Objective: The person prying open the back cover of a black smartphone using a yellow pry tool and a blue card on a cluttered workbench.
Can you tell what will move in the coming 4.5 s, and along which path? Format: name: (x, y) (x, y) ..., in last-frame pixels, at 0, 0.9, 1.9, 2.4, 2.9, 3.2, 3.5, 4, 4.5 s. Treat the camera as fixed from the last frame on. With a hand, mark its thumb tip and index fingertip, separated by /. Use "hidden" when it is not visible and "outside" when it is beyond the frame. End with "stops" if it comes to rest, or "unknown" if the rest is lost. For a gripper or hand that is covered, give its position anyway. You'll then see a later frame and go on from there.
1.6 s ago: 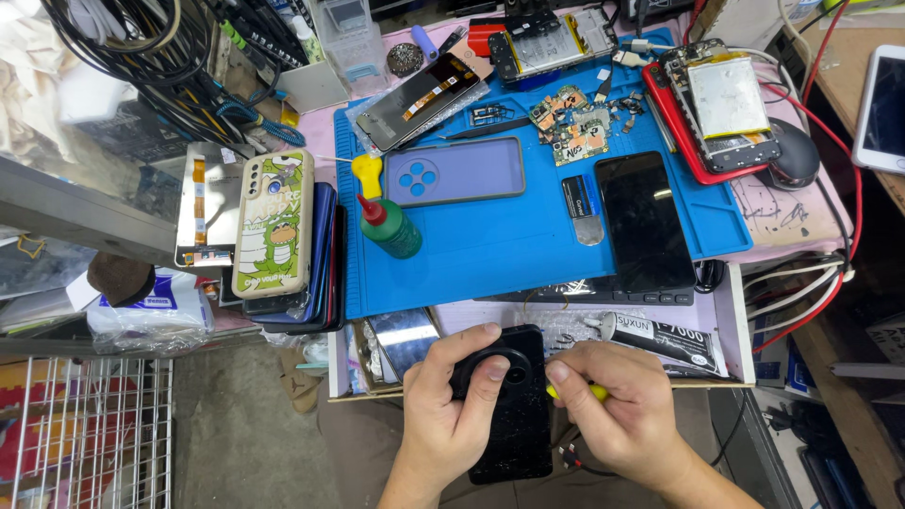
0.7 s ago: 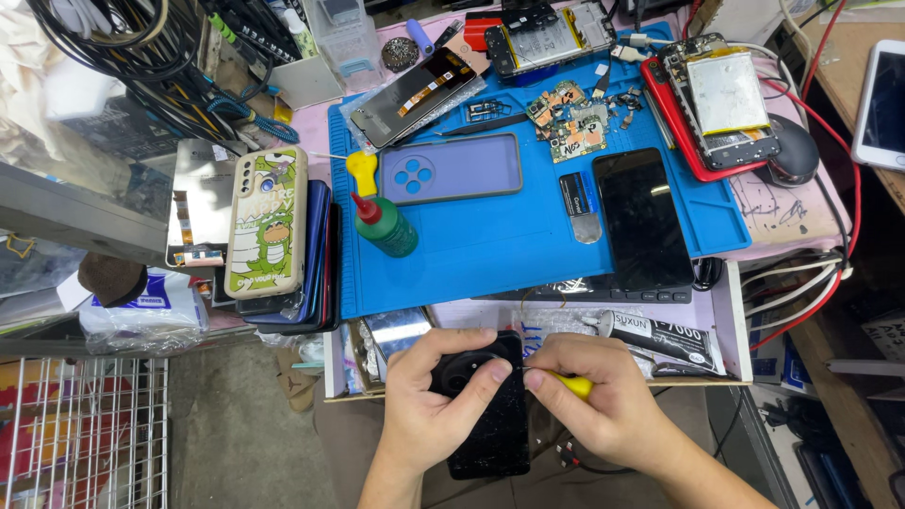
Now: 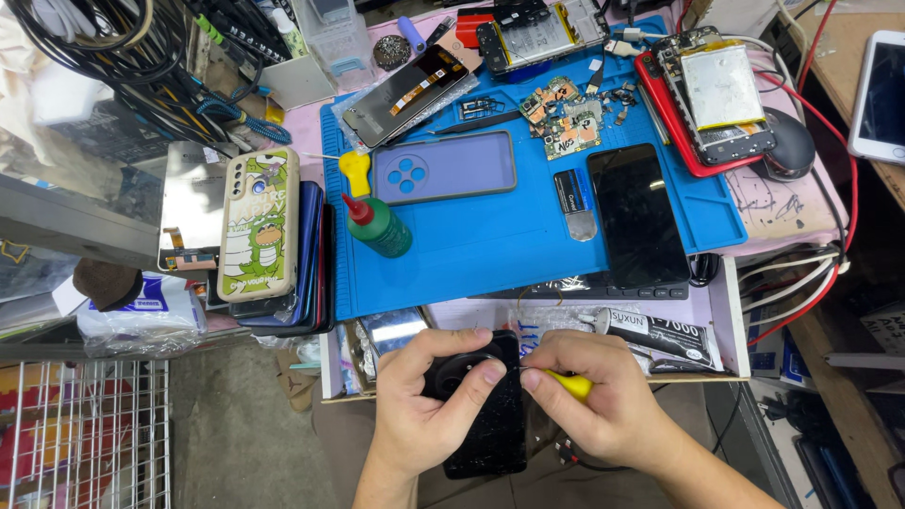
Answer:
black smartphone with cracked back: (482, 404) (492, 406) (495, 406) (501, 403) (504, 398) (485, 390) (485, 393) (507, 394) (511, 388)
yellow pry tool: (568, 385) (576, 385) (581, 380) (579, 378) (582, 377) (576, 361) (574, 369) (587, 368) (594, 363)
left hand: (498, 367)/(483, 340) (503, 372)/(486, 346) (510, 375)/(494, 345) (509, 367)/(489, 341) (509, 364)/(484, 340) (501, 352)/(484, 325) (506, 357)/(490, 326) (520, 355)/(502, 327) (521, 349)/(498, 323)
right hand: (531, 378)/(533, 379) (538, 374)/(540, 376) (542, 370)/(545, 372) (544, 364)/(544, 366) (549, 360)/(548, 359) (536, 352)/(539, 346) (535, 366)/(534, 355) (547, 355)/(546, 352) (556, 352)/(554, 352)

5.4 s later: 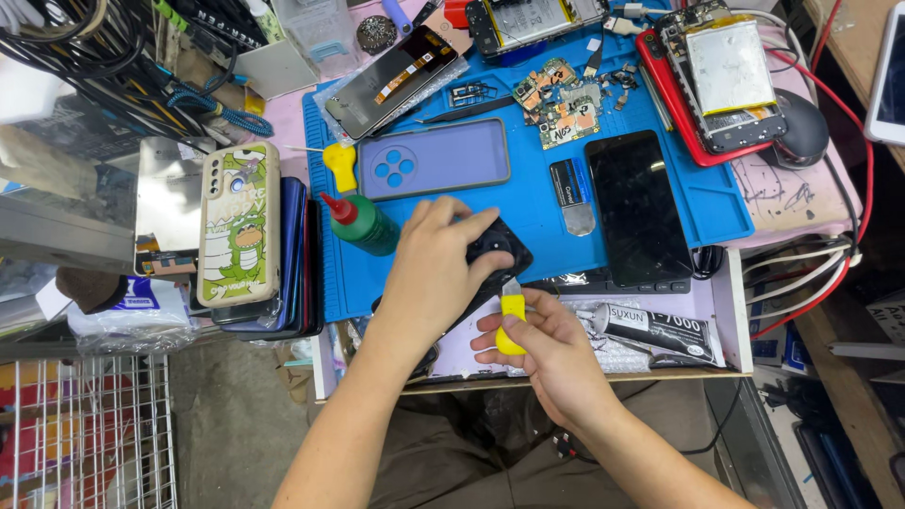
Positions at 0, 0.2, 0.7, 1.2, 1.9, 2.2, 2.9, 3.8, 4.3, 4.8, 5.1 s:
black smartphone with cracked back: (455, 279) (442, 286) (442, 286) (442, 286) (442, 286) (442, 286) (446, 279) (453, 408) (466, 413) (470, 417) (472, 419)
yellow pry tool: (512, 321) (509, 322) (509, 316) (511, 316) (515, 315) (515, 316) (516, 315) (551, 381) (560, 385) (558, 392) (557, 393)
green bottle with red nozzle: (363, 225) (363, 225) (383, 249) (439, 262) (361, 215) (358, 227) (345, 230) stops
left hand: (505, 260)/(497, 213) (421, 266)/(406, 253) (408, 261)/(381, 206) (450, 283)/(467, 245) (400, 224)/(334, 188) (398, 237)/(334, 214) (498, 255)/(463, 216) (463, 352)/(472, 327) (471, 368)/(475, 344) (465, 375)/(469, 351) (465, 376)/(468, 353)
right hand: (509, 317)/(500, 299) (507, 317)/(495, 301) (504, 312)/(494, 301) (507, 311)/(496, 298) (510, 313)/(498, 300) (511, 310)/(496, 300) (514, 299)/(499, 300) (511, 380)/(501, 358) (514, 384)/(508, 370) stops

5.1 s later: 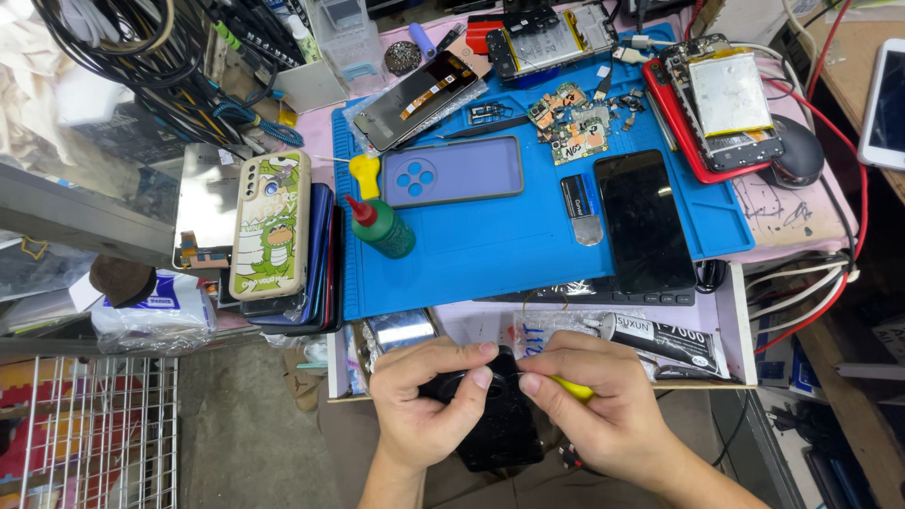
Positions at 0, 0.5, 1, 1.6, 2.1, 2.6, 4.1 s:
black smartphone with cracked back: (489, 410) (494, 406) (490, 400) (486, 408) (502, 407) (493, 405) (476, 302)
yellow pry tool: (571, 387) (575, 389) (567, 384) (567, 378) (576, 381) (571, 374) (588, 364)
left hand: (484, 368)/(488, 345) (472, 365)/(469, 347) (473, 368)/(472, 351) (483, 367)/(485, 347) (481, 368)/(477, 346) (478, 360)/(475, 339) (435, 238)/(436, 220)
right hand: (527, 380)/(521, 370) (532, 380)/(521, 368) (523, 371)/(512, 348) (525, 385)/(528, 376) (531, 376)/(525, 363) (527, 376)/(523, 360) (553, 374)/(541, 366)

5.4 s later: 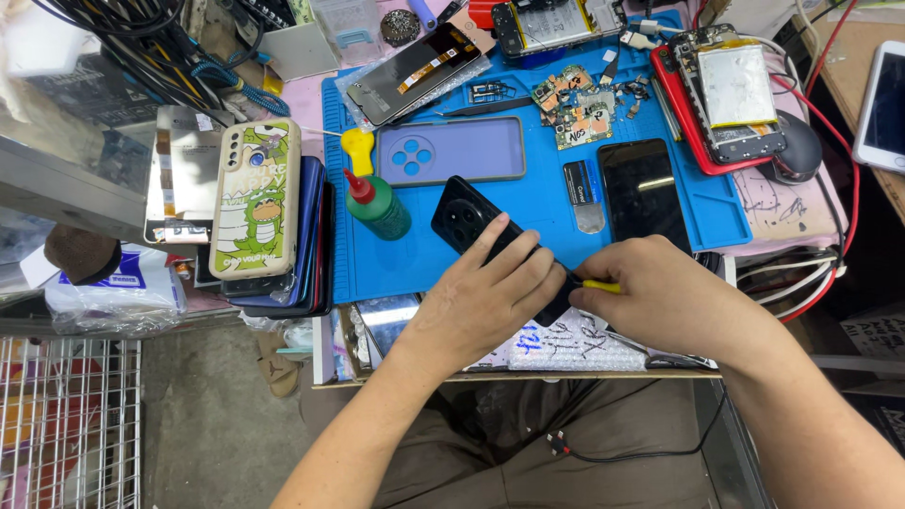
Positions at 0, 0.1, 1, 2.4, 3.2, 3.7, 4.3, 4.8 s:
black smartphone with cracked back: (505, 250) (501, 251) (484, 246) (481, 251) (484, 243) (497, 245) (499, 236) (511, 245)
yellow pry tool: (602, 286) (599, 287) (591, 336) (569, 315) (570, 320) (614, 298) (603, 320) (562, 337)
left hand: (531, 299)/(554, 267) (529, 296)/(550, 266) (517, 284)/(531, 266) (493, 301)/(544, 272) (505, 298)/(545, 274) (515, 276)/(556, 243) (535, 290)/(552, 280) (505, 312)/(537, 303)
right hand: (567, 302)/(587, 295) (569, 307)/(583, 295) (572, 331)/(589, 313) (545, 319)/(546, 306) (548, 331)/(560, 307) (588, 310)/(602, 281) (576, 322)/(593, 301) (544, 348)/(545, 345)

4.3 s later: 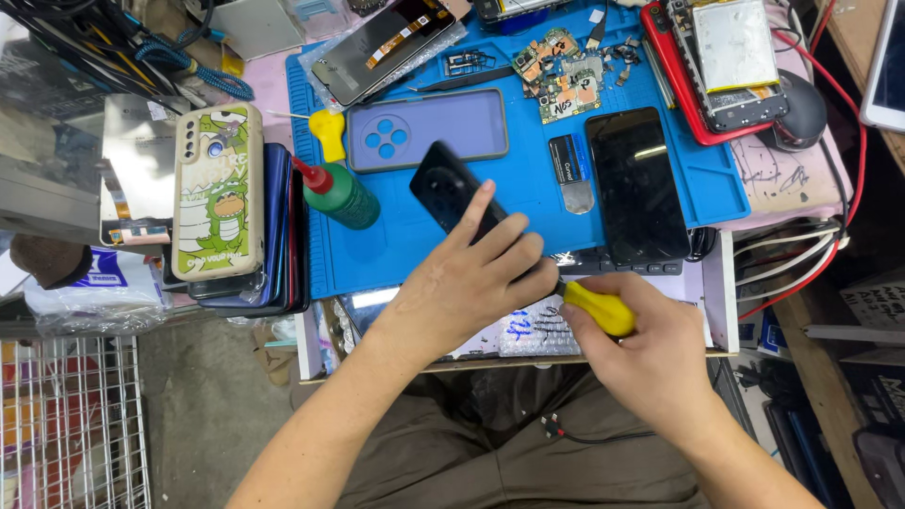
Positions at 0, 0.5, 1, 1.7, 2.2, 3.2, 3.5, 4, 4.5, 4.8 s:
black smartphone with cracked back: (484, 221) (498, 229) (504, 237) (483, 239) (484, 232) (491, 214) (491, 216) (496, 219) (495, 219) (495, 228)
yellow pry tool: (598, 307) (556, 323) (552, 328) (533, 346) (520, 339) (508, 326) (508, 328) (511, 332) (514, 334) (545, 337)
green bottle with red nozzle: (339, 195) (339, 195) (339, 195) (339, 195) (339, 195) (389, 256) (393, 304) (408, 298) (410, 297) (337, 240)
left hand: (524, 277)/(541, 267) (493, 301)/(527, 290) (457, 310)/(445, 277) (463, 321)/(448, 299) (464, 318)/(447, 296) (397, 283)/(365, 229) (372, 324)/(389, 282) (391, 319)/(417, 279) (397, 319)/(422, 281) (377, 251)/(306, 222)
right hand: (569, 310)/(587, 287) (537, 336)/(539, 332) (530, 338)/(531, 338) (510, 350)/(507, 353) (496, 341)/(493, 350) (497, 330)/(482, 319) (495, 329)/(482, 318) (502, 328)/(488, 302) (506, 329)/(489, 305) (535, 329)/(532, 325)

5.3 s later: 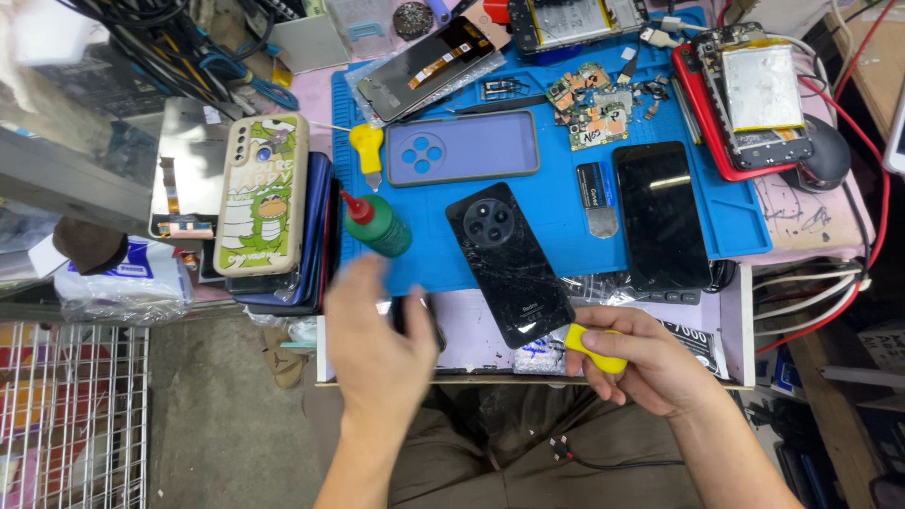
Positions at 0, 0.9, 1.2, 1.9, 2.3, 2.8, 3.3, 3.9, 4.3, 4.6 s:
black smartphone with cracked back: (511, 264) (530, 255) (535, 251) (504, 251) (509, 296) (486, 329) (499, 359) (489, 387) stops
yellow pry tool: (595, 349) (651, 271) (659, 252) (687, 208) (697, 208) stops
blue and black pry card with metal tip: (597, 199) (597, 199) (597, 199) (597, 199) (592, 190) (590, 213) (633, 281) (624, 293) (619, 292) (627, 311)
left hand: (415, 288)/(376, 252) (546, 311)/(612, 244) (572, 305)/(617, 226) (558, 298)/(468, 196) (566, 335)/(465, 246) (538, 354)/(441, 287) (555, 361)/(472, 304) (567, 400)/(493, 321) (567, 407)/(491, 320) (565, 408)/(488, 323)
right hand: (591, 336)/(569, 336) (662, 262)/(652, 245) (672, 240)/(662, 226) (686, 192)/(714, 191) (609, 216)/(588, 174) (577, 241)/(605, 218) (605, 309)/(607, 283) (592, 324)/(592, 309) (591, 321)/(591, 309) (583, 332)/(586, 311)

